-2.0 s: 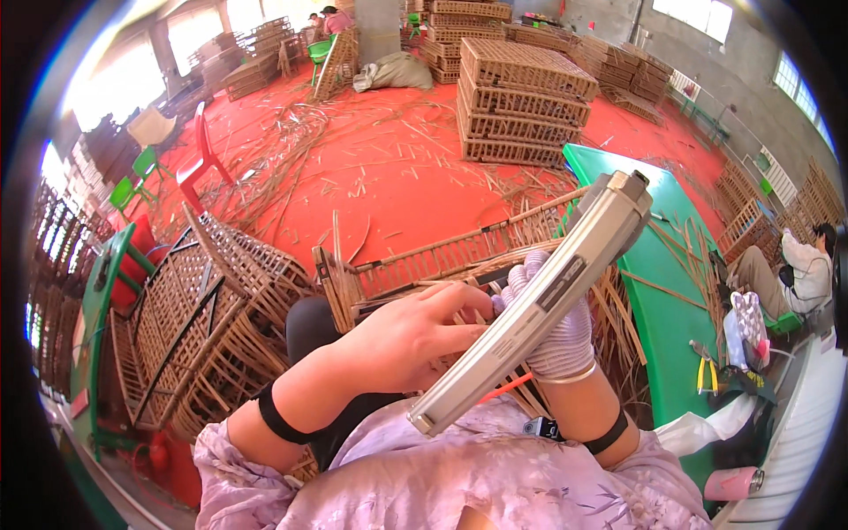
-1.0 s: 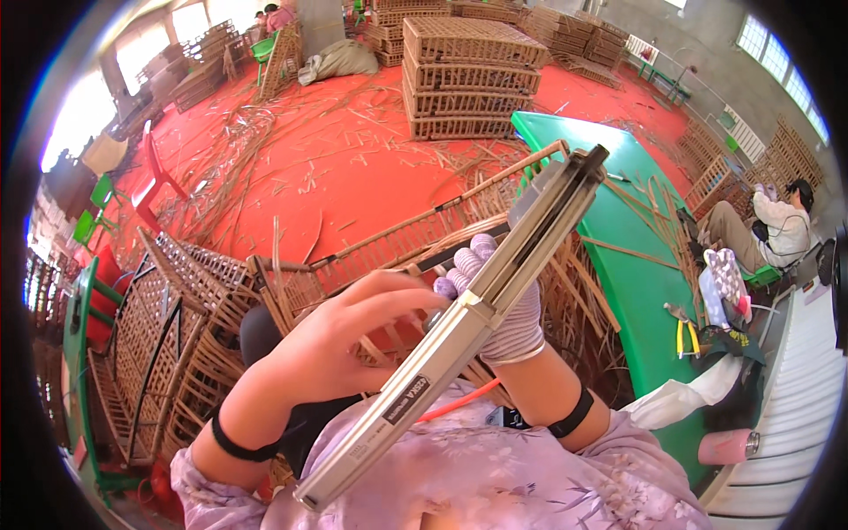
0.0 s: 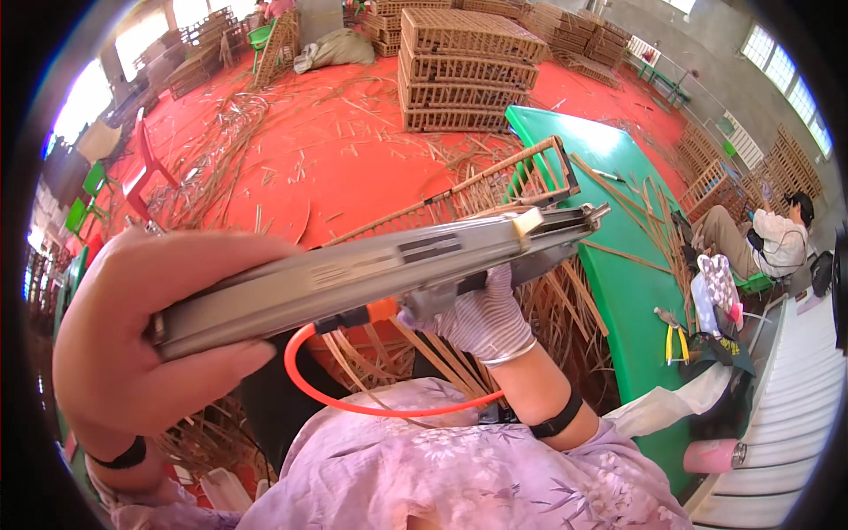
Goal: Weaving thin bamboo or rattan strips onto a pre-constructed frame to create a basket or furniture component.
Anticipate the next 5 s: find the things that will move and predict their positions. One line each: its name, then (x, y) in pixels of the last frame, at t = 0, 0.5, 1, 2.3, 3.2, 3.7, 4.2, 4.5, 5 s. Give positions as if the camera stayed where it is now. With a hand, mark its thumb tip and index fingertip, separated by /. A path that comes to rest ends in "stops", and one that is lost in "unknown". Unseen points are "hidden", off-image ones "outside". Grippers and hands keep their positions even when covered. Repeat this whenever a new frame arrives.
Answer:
grey pneumatic staple gun: (450, 262) (408, 329) (412, 324) (483, 245) (509, 235) (523, 223) (539, 236) (527, 230) (500, 242)
white plastic tub of staples: hidden (259, 474) (259, 474) (282, 515) (264, 435) (257, 441) stops
left hand: (263, 376)/(283, 260) (227, 411)/(236, 353) (235, 385)/(236, 340) (315, 485)/(315, 489) (348, 452)/(346, 448) (322, 441)/(319, 438) (321, 438)/(322, 438) (320, 446)/(318, 442) (313, 449)/(310, 447)
right hand: (511, 248)/(428, 238) (416, 301)/(376, 307) (420, 296)/(389, 296) (458, 293)/(465, 253) (482, 255)/(477, 242) (498, 253)/(500, 240) (498, 271)/(503, 244) (491, 275)/(499, 251) (502, 257)/(462, 252)

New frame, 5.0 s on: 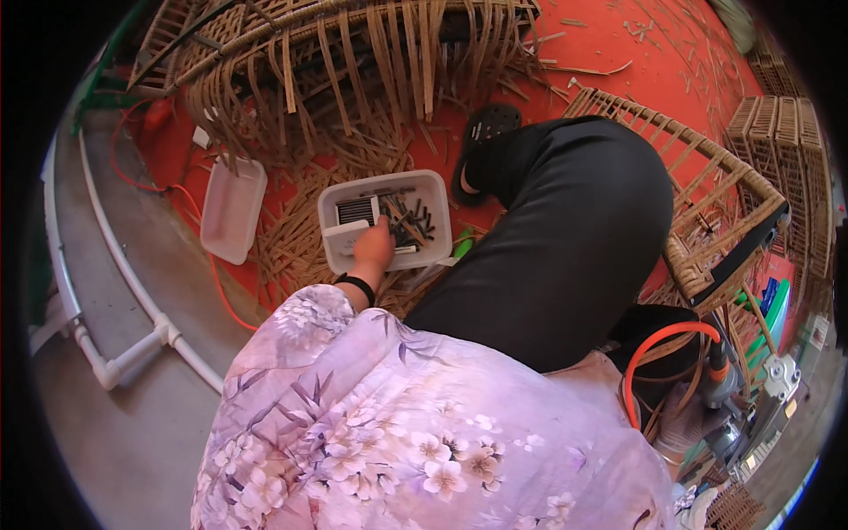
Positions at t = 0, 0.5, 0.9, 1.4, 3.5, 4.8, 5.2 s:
grey pneumatic staple gun: (737, 413) (679, 372) (684, 396) (703, 425) (697, 416) (694, 403) (696, 408)
dark strip of staples: (376, 211) (347, 185) outside hidden (715, 457) stops
left hand: (390, 234)/(387, 229) (337, 192)/(339, 185) (287, 23)/outside (688, 474)/(697, 481) (708, 452)/(723, 460) (705, 454)/(720, 466) (704, 456)/(719, 469)
right hand: (726, 415)/(723, 367) (689, 375)/(697, 345) (702, 384)/(703, 358) (715, 416)/(720, 391) (715, 407)/(715, 381) (712, 393)/(709, 369) (715, 394)/(714, 376)

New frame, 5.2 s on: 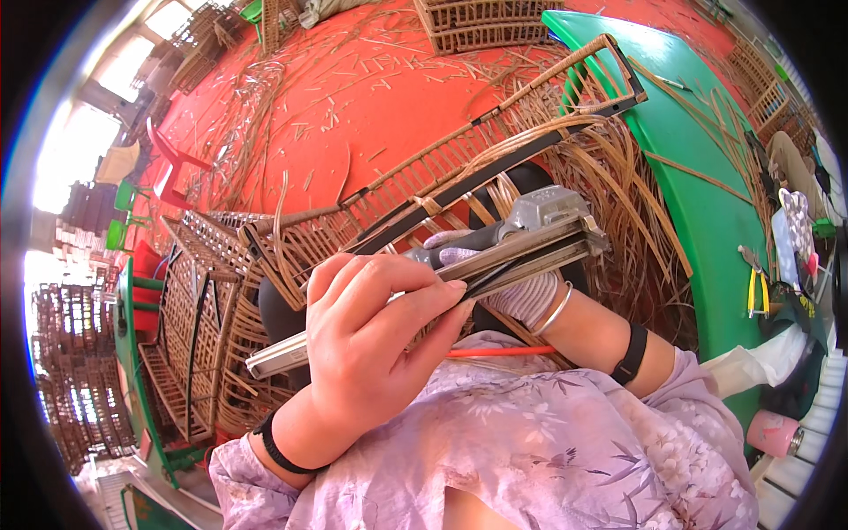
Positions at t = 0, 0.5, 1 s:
grey pneumatic staple gun: (493, 258) (492, 261) (479, 280)
dark strip of staples: (482, 281) (479, 284) (158, 272)
left hand: (446, 307)/(450, 292) (438, 311)/(441, 295) (153, 333)/(162, 308)
right hand: (483, 224)/(434, 240) (462, 240)/(429, 239) (491, 242)/(464, 232)

